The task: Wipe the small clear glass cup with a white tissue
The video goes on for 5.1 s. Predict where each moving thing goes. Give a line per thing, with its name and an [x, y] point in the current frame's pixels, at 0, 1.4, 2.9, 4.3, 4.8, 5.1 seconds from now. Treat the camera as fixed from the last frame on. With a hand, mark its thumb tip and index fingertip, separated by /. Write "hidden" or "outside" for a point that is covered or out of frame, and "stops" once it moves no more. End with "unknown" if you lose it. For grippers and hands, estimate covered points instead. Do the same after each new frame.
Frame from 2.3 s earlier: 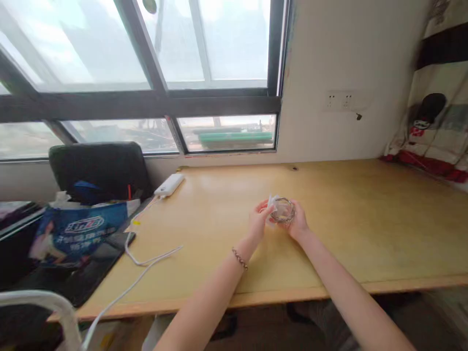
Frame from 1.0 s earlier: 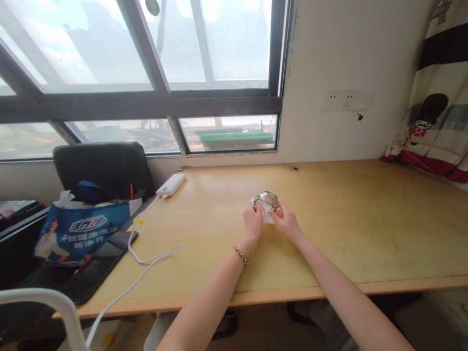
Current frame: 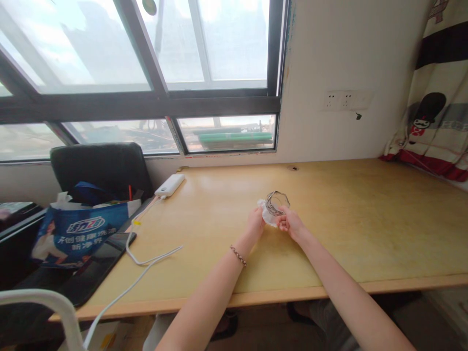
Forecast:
small clear glass cup: [277, 204] [310, 180] [324, 179] stops
white tissue: [268, 215] [271, 212] [275, 211] [279, 207] [282, 210] [286, 209]
left hand: [267, 202]/[272, 207] [272, 208]/[270, 204] [270, 207]/[268, 204] [271, 206]/[273, 206] [270, 213]/[268, 214] [274, 218]/[277, 219]
right hand: [279, 208]/[276, 215] [309, 186]/[309, 185] [280, 208]/[277, 206] [284, 207]/[283, 208] [292, 203]/[292, 206] [293, 199]/[295, 197]

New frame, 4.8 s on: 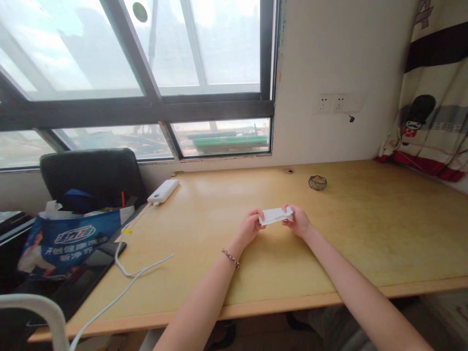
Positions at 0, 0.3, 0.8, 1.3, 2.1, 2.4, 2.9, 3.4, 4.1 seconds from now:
white tissue: [276, 215] [280, 215] [275, 222] [277, 221] [263, 206] [272, 208] [269, 207] [265, 213] [296, 214]
left hand: [264, 219]/[262, 220] [268, 224]/[271, 225] [274, 215]/[277, 221] [273, 216]/[272, 226] [257, 208]/[261, 208] [264, 210]/[269, 212] [259, 208]/[263, 210] [247, 205]/[247, 207] [268, 223]/[269, 229]
right hand: [286, 209]/[286, 211] [287, 204]/[290, 202] [279, 211]/[278, 197] [285, 205]/[284, 198] [279, 210]/[266, 205] [280, 207]/[268, 202] [286, 200]/[277, 194] [280, 206]/[276, 201] [298, 220]/[295, 223]

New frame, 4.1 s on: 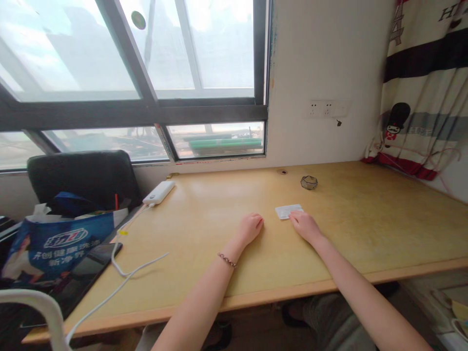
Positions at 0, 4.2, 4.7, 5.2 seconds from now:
white tissue: [289, 212] [327, 215] stops

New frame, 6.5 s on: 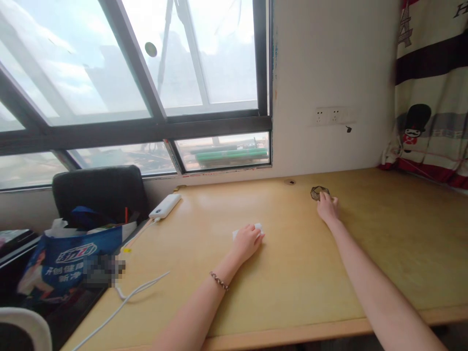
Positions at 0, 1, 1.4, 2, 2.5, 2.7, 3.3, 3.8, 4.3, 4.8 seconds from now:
small clear glass cup: [320, 194] [238, 211] [196, 214] [198, 214] [199, 212] stops
white tissue: [247, 232] [239, 239] [239, 239] [239, 239] [239, 239] [239, 239] [238, 238] [229, 237] [194, 245] [192, 243]
left hand: [262, 235]/[260, 238] [239, 225]/[241, 221] [197, 223]/[200, 218] [198, 222]/[197, 212] [204, 221]/[201, 211] [203, 221]/[201, 211] [218, 222]/[217, 217] [237, 234]/[230, 235] [205, 238]/[193, 243] [228, 323]/[233, 302]
right hand: [319, 201]/[321, 193] [255, 237]/[253, 222] [258, 237]/[254, 225] [258, 237]/[253, 227] [257, 238]/[252, 227] [257, 238]/[252, 228] [248, 250]/[246, 253] [262, 233]/[263, 241] [269, 235]/[268, 242] [310, 325]/[299, 301]

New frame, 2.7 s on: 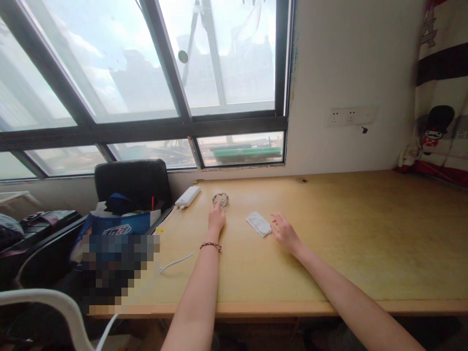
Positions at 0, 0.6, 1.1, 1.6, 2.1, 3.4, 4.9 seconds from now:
white tissue: [259, 224] [258, 224] [248, 224] [217, 229] stops
left hand: [223, 210]/[221, 201] [237, 211]/[236, 207] [254, 223]/[248, 223] [226, 224]/[216, 228] [252, 290]/[255, 276] [288, 215]/[288, 219] [284, 217]/[284, 224]
right hand: [274, 226]/[270, 216] [266, 235]/[264, 238] [278, 223]/[278, 230] [286, 224]/[284, 230] [324, 300]/[314, 280] [281, 213]/[285, 221] [276, 219]/[275, 226]

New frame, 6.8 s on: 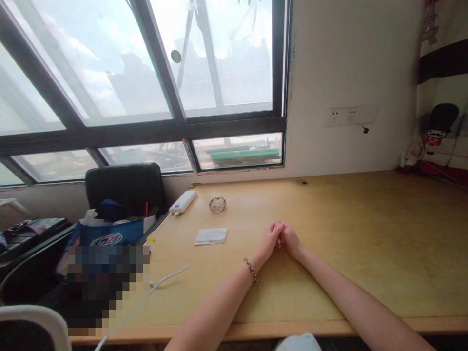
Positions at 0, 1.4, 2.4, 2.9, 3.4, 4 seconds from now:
white tissue: [211, 236] [238, 221] [276, 225] [271, 222] [279, 222] [275, 224]
left hand: [284, 224]/[285, 233] [269, 225]/[261, 218] [275, 232]/[275, 233] [276, 233]/[284, 220] [281, 235]/[285, 222] [272, 223]/[273, 221]
right hand: [276, 225]/[274, 233] [286, 216]/[284, 228] [280, 225]/[279, 225] [281, 219]/[282, 219] [286, 220]/[287, 217] [281, 220]/[281, 213]

